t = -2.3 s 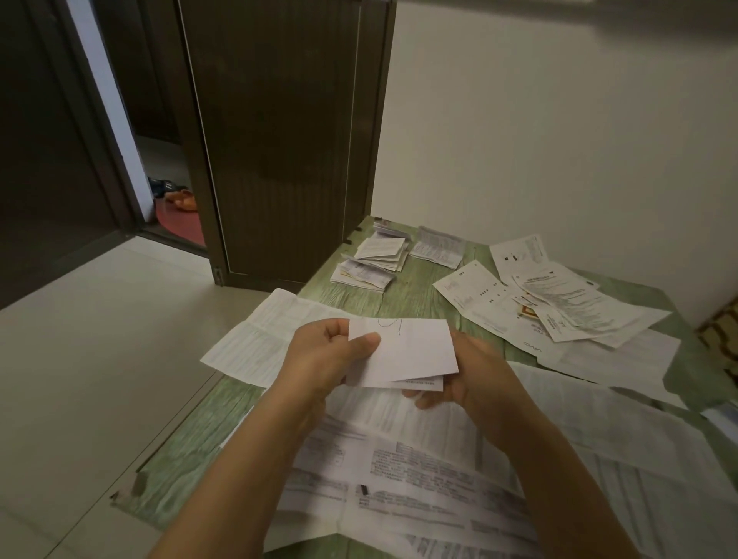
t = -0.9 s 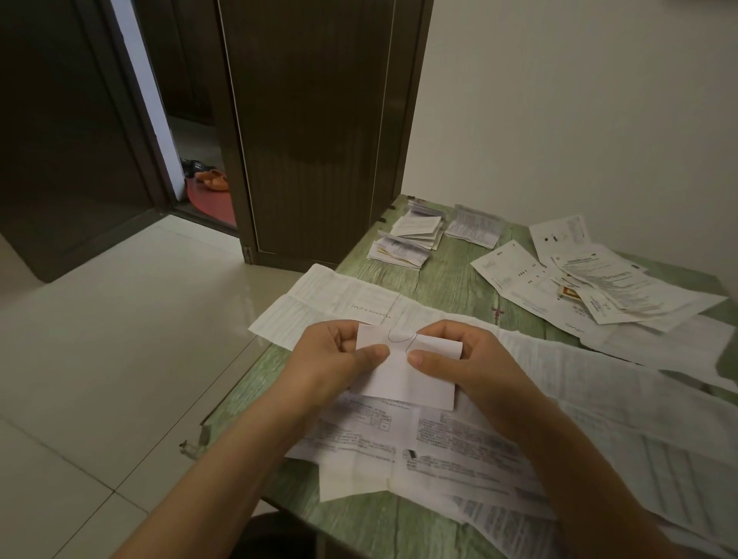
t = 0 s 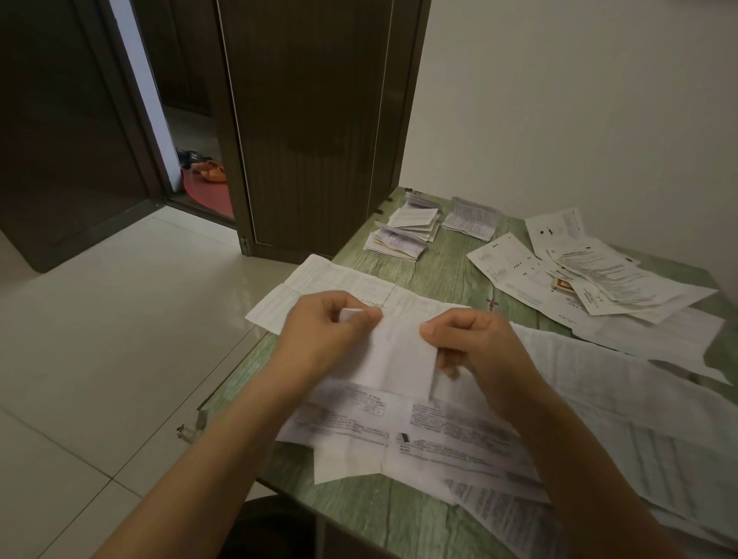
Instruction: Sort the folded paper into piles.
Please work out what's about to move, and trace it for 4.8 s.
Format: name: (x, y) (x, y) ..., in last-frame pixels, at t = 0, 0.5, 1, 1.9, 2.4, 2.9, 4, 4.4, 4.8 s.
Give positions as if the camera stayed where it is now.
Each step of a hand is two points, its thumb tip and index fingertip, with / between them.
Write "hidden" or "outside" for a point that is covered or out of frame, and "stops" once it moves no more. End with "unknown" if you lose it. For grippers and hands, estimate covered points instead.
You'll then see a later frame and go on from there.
small white folded paper with pen mark: (390, 355) (396, 362) (402, 368) (364, 367) (398, 322) (394, 324) (381, 336) (383, 339) (387, 339)
left hand: (379, 305)/(377, 323) (386, 311)/(387, 326) (363, 321)/(369, 333) (361, 321)/(361, 333) (397, 333)/(385, 351) (373, 316)/(382, 339) (374, 305)/(387, 324) (379, 303)/(392, 325) (378, 303)/(390, 329)
right hand: (416, 332)/(417, 344) (399, 336)/(402, 341) (408, 340)/(414, 344) (426, 317)/(419, 319) (413, 308)/(413, 318) (412, 328)/(405, 321) (407, 311)/(389, 317) (398, 330)/(393, 337) (396, 321)/(398, 346)

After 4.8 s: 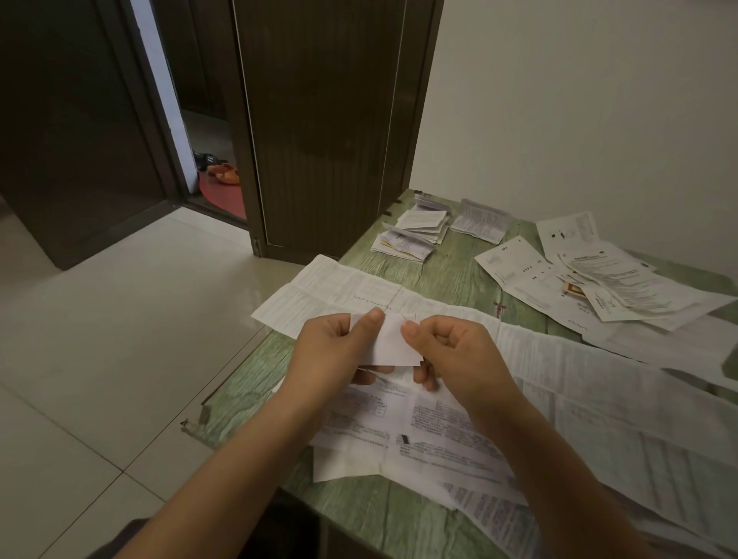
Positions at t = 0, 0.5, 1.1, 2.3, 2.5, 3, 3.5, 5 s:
small white folded paper with pen mark: (390, 340) (398, 345) (407, 353) (401, 373) (403, 355) (393, 348) (411, 291) (387, 275)
long white creased leaflet: (521, 369) (521, 369) (521, 369) (521, 369) (521, 369) (521, 369) (521, 369) (539, 423)
left hand: (381, 304)/(393, 330) (392, 308)/(404, 329) (399, 311)/(407, 323) (394, 333)/(402, 351) (362, 315)/(373, 329) (380, 312)/(382, 322) (356, 276)/(375, 284) (359, 282)/(379, 278)
right hand: (400, 322)/(401, 347) (404, 324)/(400, 329) (416, 330)/(424, 338) (402, 341)/(408, 350) (416, 330)/(423, 339) (428, 328)/(421, 331) (430, 297)/(433, 309) (424, 389)/(411, 344)

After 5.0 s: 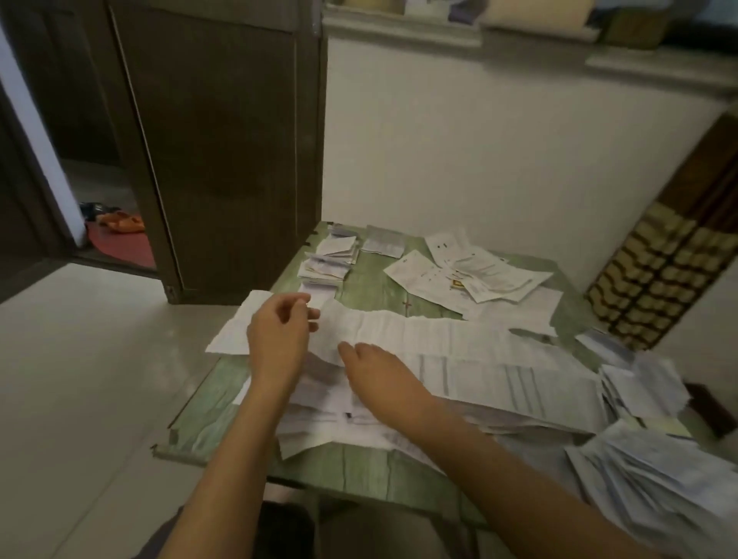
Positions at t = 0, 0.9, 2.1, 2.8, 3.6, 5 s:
long white creased leaflet: (427, 360) (302, 268) (297, 362) (345, 398) (316, 362) (325, 346)
left hand: (295, 298)/(310, 292) (263, 314)/(312, 355) (264, 340)/(267, 356) (272, 369)/(276, 367) (284, 350)/(289, 343) (235, 297)/(281, 321)
right hand: (359, 375)/(343, 343) (342, 265)/(330, 256) (367, 335)/(355, 354) (349, 330)/(353, 280) (346, 322)/(340, 318) (356, 299)/(360, 308)

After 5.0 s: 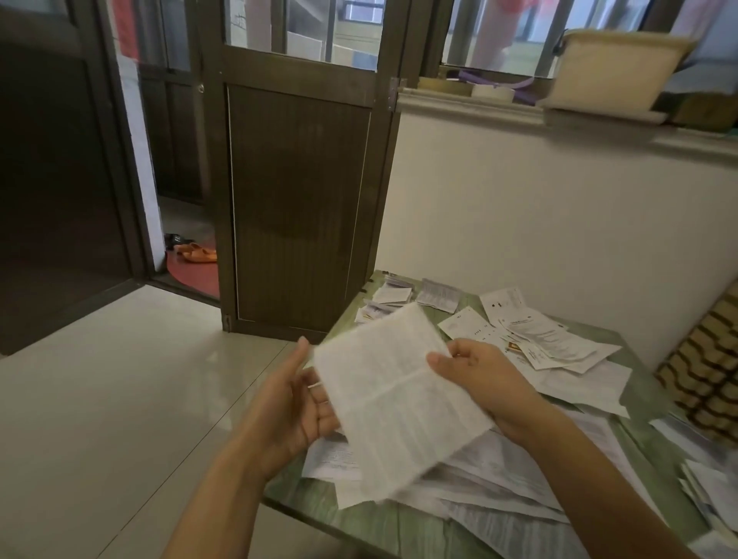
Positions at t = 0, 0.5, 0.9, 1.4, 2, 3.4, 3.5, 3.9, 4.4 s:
long white creased leaflet: (400, 398) (384, 370) (389, 397) (394, 419) (389, 427) (393, 387) (402, 388) (402, 402) (388, 383)
left hand: (319, 340)/(355, 367) (345, 366)/(329, 346) (363, 365)/(359, 335) (341, 334)/(350, 332) (357, 347)/(357, 379) (382, 370)/(394, 379) (373, 380)/(391, 385) (405, 385)/(419, 400) (392, 396)/(399, 379)
right hand: (425, 353)/(427, 363) (418, 360)/(426, 326) (411, 382)/(416, 374) (391, 399)/(401, 403) (388, 386)/(409, 410) (404, 377)/(397, 370) (413, 382)/(401, 367) (415, 390)/(407, 400) (396, 395)/(389, 390)

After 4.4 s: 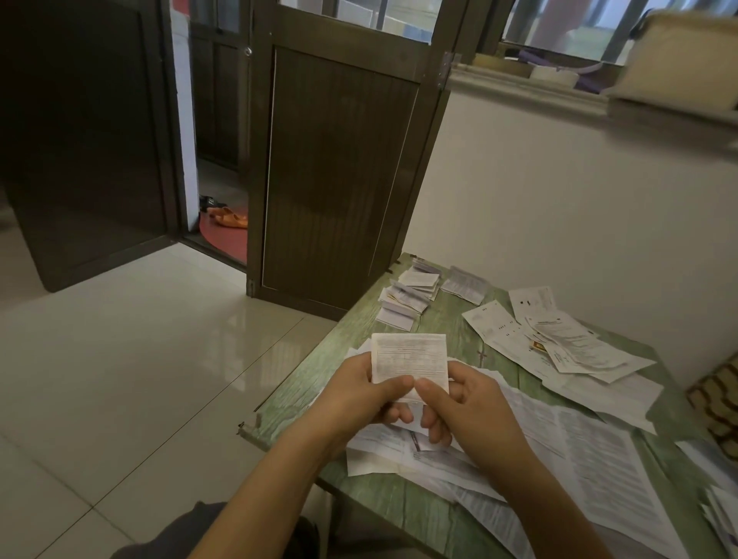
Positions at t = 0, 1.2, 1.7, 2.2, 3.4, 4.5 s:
long white creased leaflet: (409, 363) (402, 375) (363, 348) (396, 352) (401, 316) (401, 316)
densely printed leaflet with blue logo: hidden hidden (414, 404) (414, 404) (414, 404) (446, 378)
left hand: (414, 375)/(422, 361) (388, 331)/(401, 361) (331, 307)/(347, 335) (378, 304)/(386, 311) (369, 306)/(376, 304) (340, 317)/(344, 309)
right hand: (418, 375)/(410, 370) (423, 334)/(404, 377) (411, 312)/(395, 318) (415, 318)/(393, 340) (431, 302)/(432, 295) (428, 376)/(424, 354)

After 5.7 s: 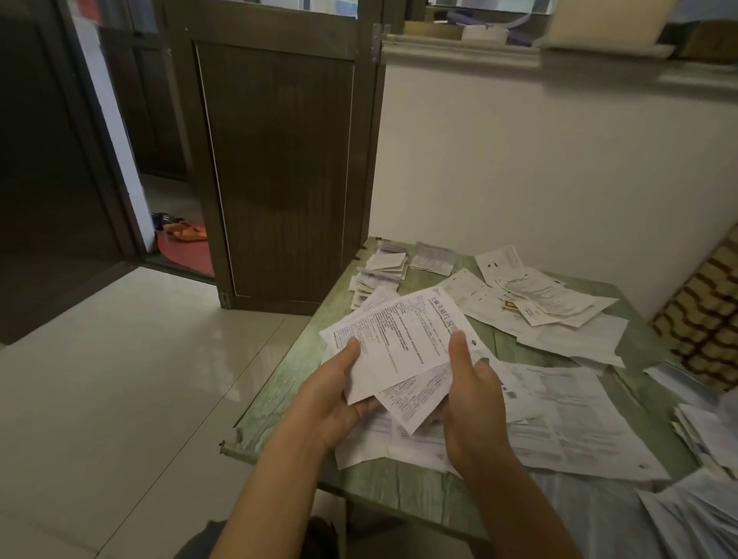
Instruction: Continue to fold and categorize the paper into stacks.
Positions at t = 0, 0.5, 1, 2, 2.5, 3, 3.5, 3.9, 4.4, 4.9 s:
densely printed leaflet with blue logo: (415, 394) (479, 303) (456, 278) (420, 323) (409, 324) (370, 345) (395, 352) (408, 350) (408, 333) (375, 365)
small white leaflet with bold heading: (398, 340) (381, 352) (395, 384) hidden hidden hidden (319, 383) (319, 383) hidden hidden
left hand: (367, 343)/(382, 344) (329, 365)/(336, 362) (375, 311)/(368, 316) (378, 338)/(393, 311) (370, 325)/(396, 308) (367, 327)/(390, 317) (382, 316)/(425, 325) (420, 338)/(412, 307) (357, 324)/(374, 308) (359, 325)/(379, 338)
right hand: (455, 331)/(439, 334) (547, 289)/(510, 278) (528, 272)/(490, 262) (457, 332)/(471, 304) (454, 335)/(448, 313) (404, 404)/(372, 347) (381, 360)/(388, 323) (402, 337)/(378, 340) (483, 313)/(452, 296) (393, 351)/(384, 353)

